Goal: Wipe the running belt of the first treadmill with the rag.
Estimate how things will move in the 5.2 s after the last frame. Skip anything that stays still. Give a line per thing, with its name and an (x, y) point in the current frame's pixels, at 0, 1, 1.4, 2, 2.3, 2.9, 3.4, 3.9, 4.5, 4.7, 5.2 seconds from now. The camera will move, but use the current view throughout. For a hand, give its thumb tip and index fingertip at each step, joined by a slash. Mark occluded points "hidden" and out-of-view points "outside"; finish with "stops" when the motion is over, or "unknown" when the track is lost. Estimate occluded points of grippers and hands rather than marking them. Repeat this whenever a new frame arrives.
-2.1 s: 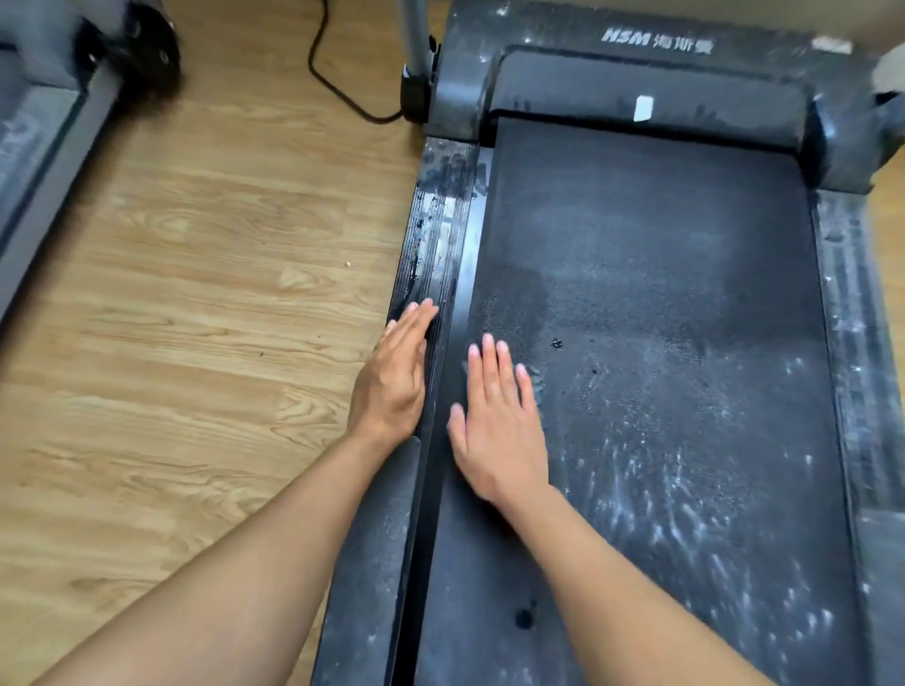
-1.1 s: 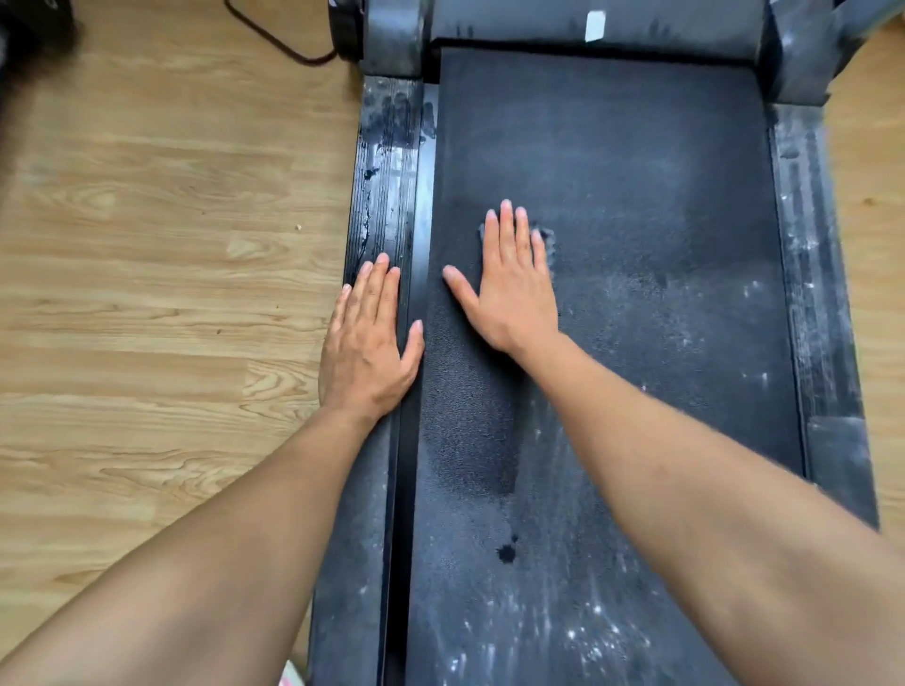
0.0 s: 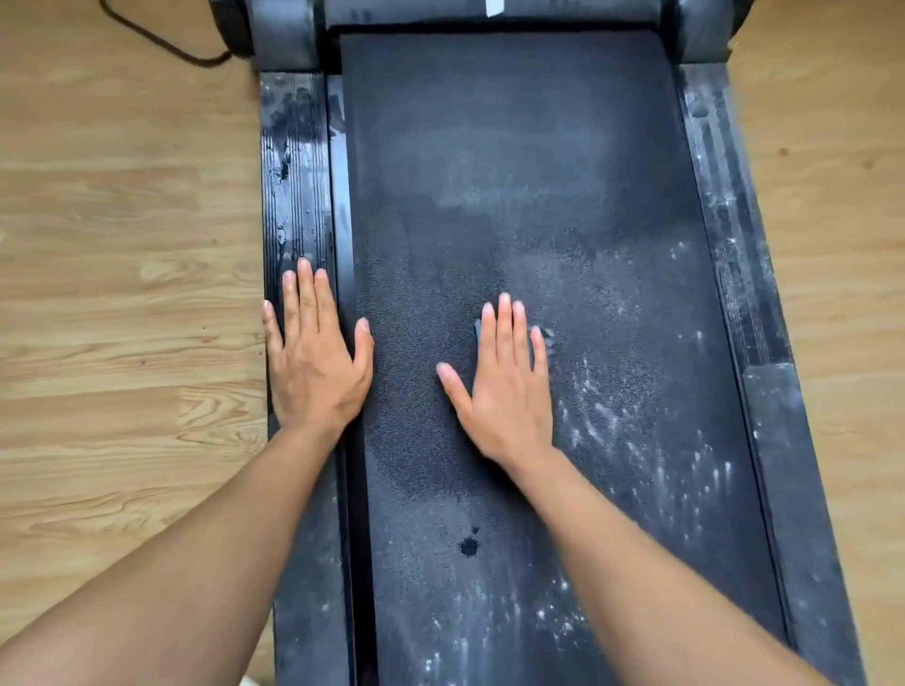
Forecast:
small blue-gray striped rag: (515, 349) (569, 280) (597, 314) (647, 369) (651, 251) (679, 219) (715, 421) (710, 428) (681, 217) (674, 212) (558, 199)
left hand: (357, 320)/(308, 271) (371, 318)/(346, 269) (371, 320)/(359, 276) (375, 320)/(360, 271) (379, 322)/(363, 272) (380, 322)/(364, 272) (378, 322)/(361, 272) (379, 324)/(365, 273) (379, 322)/(363, 272) (376, 321)/(360, 271) (373, 320)/(353, 269)
right hand: (446, 361)/(493, 308) (503, 311)/(547, 247) (527, 337)/(572, 276) (576, 391)/(619, 329) (584, 272)/(630, 214) (613, 236)/(661, 184) (653, 439)/(690, 377) (699, 409)/(698, 400) (666, 276)/(669, 252) (662, 227)/(678, 200) (492, 218)/(553, 163)

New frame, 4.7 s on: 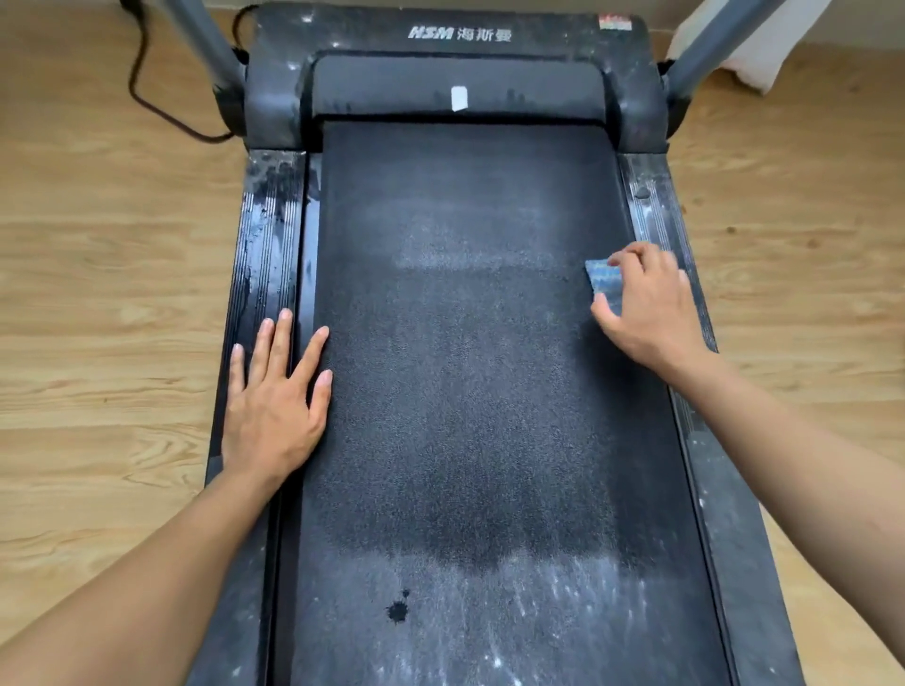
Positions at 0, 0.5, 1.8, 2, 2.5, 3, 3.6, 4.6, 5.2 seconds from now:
small blue-gray striped rag: (614, 283) (505, 267) (628, 337) (623, 337) (376, 326) (444, 367) (621, 402) (634, 443) (404, 431)
left hand: (325, 372)/(315, 324) (323, 371)/(309, 322) (325, 374)/(274, 323) (313, 379)/(274, 324) (260, 449)/(250, 395) (264, 451)/(252, 398) (259, 452)/(246, 396) (261, 444)/(250, 396) (234, 456)/(247, 397)
right hand: (601, 296)/(619, 273) (442, 282)/(504, 236) (567, 346)/(624, 299) (568, 349)/(623, 304) (309, 346)/(350, 290) (389, 418)/(420, 340) (539, 400)/(614, 359) (571, 462)/(619, 400) (328, 489)/(381, 401)

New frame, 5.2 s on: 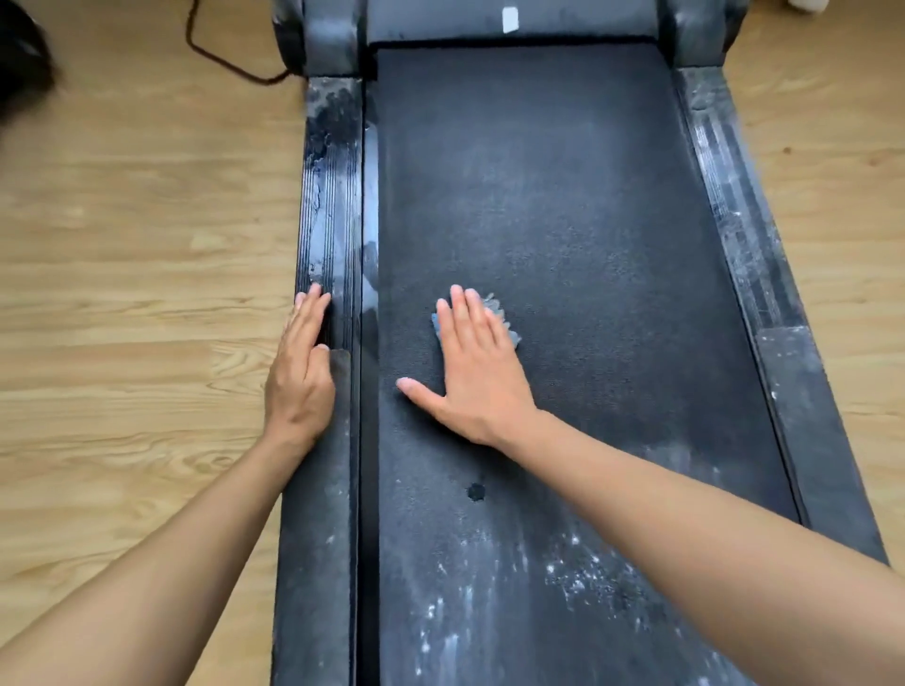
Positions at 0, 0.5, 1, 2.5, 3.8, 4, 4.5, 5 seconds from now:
small blue-gray striped rag: (475, 325) (548, 367) (686, 423) (740, 436) (554, 552) (550, 546) (588, 520) (591, 533)
left hand: (315, 350)/(323, 300) (347, 341)/(333, 300) (342, 351)/(326, 298) (527, 440)/(521, 389) (553, 474)/(551, 475) (549, 469)/(559, 455) (535, 441)/(527, 443) (596, 505)/(593, 496)
right hand: (406, 376)/(450, 301) (500, 417)/(525, 341) (594, 429)/(669, 378) (726, 463)/(748, 458) (583, 531)/(569, 513) (575, 531)/(575, 517) (597, 491)/(594, 477) (585, 505)/(603, 486)

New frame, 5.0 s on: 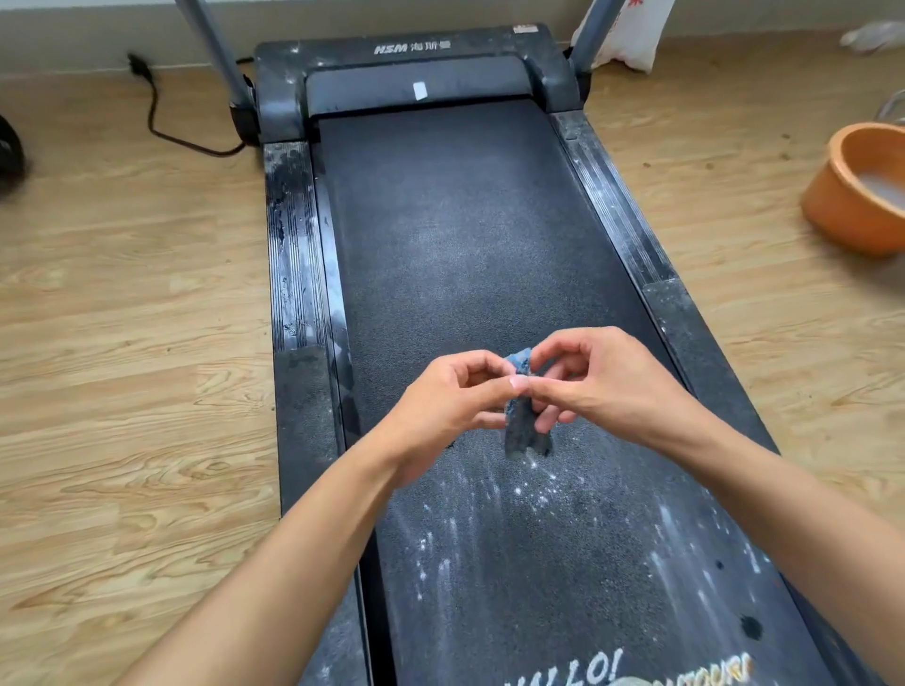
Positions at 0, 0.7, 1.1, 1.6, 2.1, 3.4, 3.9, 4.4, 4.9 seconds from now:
small blue-gray striped rag: (525, 406) (505, 381) (472, 345) (465, 365) (550, 372) (530, 335) (501, 344) (490, 382) (430, 406)
left hand: (523, 382)/(523, 382) (472, 340)/(474, 352) (450, 310)/(450, 314) (418, 279)/(430, 286) (452, 333)/(517, 394) (485, 331)/(460, 297) (464, 310)/(487, 311) (474, 339)/(477, 352) (414, 384)/(408, 384)
right hand: (516, 384)/(528, 372) (551, 386)/(547, 373) (525, 441)/(538, 390) (481, 383)/(463, 360) (555, 346)/(517, 339) (578, 331)/(588, 319) (526, 289)/(518, 273) (496, 385)/(501, 379) (445, 392)/(450, 384)

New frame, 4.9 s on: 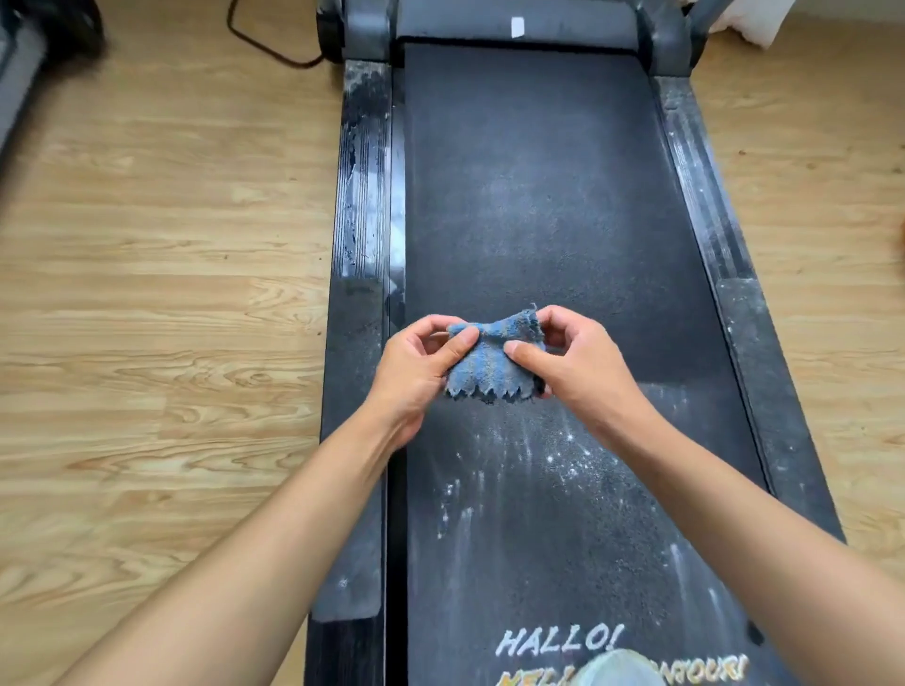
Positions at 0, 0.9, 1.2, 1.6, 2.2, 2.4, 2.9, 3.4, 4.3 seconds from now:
small blue-gray striped rag: (495, 356) (436, 368) (446, 362) (442, 363) (443, 572) (444, 531) (446, 550) (451, 370) (511, 467)
left hand: (477, 332)/(472, 331) (387, 377)/(375, 326) (381, 372)/(374, 327) (379, 375)/(375, 324) (380, 379)/(374, 326) (366, 412)/(358, 361) (360, 432)/(344, 384) (381, 444)/(365, 392) (410, 449)/(400, 400)
right hand: (509, 346)/(515, 340) (499, 439)/(476, 419) (402, 363)/(444, 322) (408, 369)/(441, 325) (416, 598)/(430, 523) (417, 533)/(431, 465) (413, 572)/(436, 496) (419, 376)/(443, 330) (458, 475)/(503, 415)

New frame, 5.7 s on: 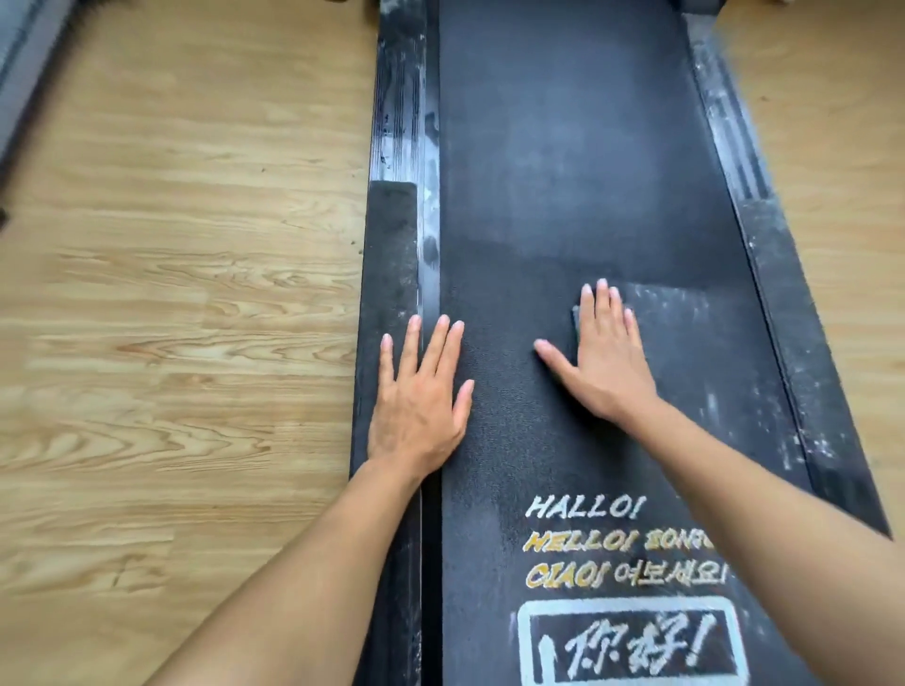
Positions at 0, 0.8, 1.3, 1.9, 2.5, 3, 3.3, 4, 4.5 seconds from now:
small blue-gray striped rag: (605, 328) (648, 466) (627, 270) (657, 276) (702, 310) (766, 492) (723, 288) (781, 492) (723, 290)
right hand: (541, 340)/(591, 293) (583, 482)/(628, 422) (566, 275)/(613, 238) (594, 277)/(642, 242) (641, 303)/(685, 270) (705, 495)/(735, 445) (667, 286)/(709, 248) (713, 510)/(769, 458) (659, 307)/(712, 265)

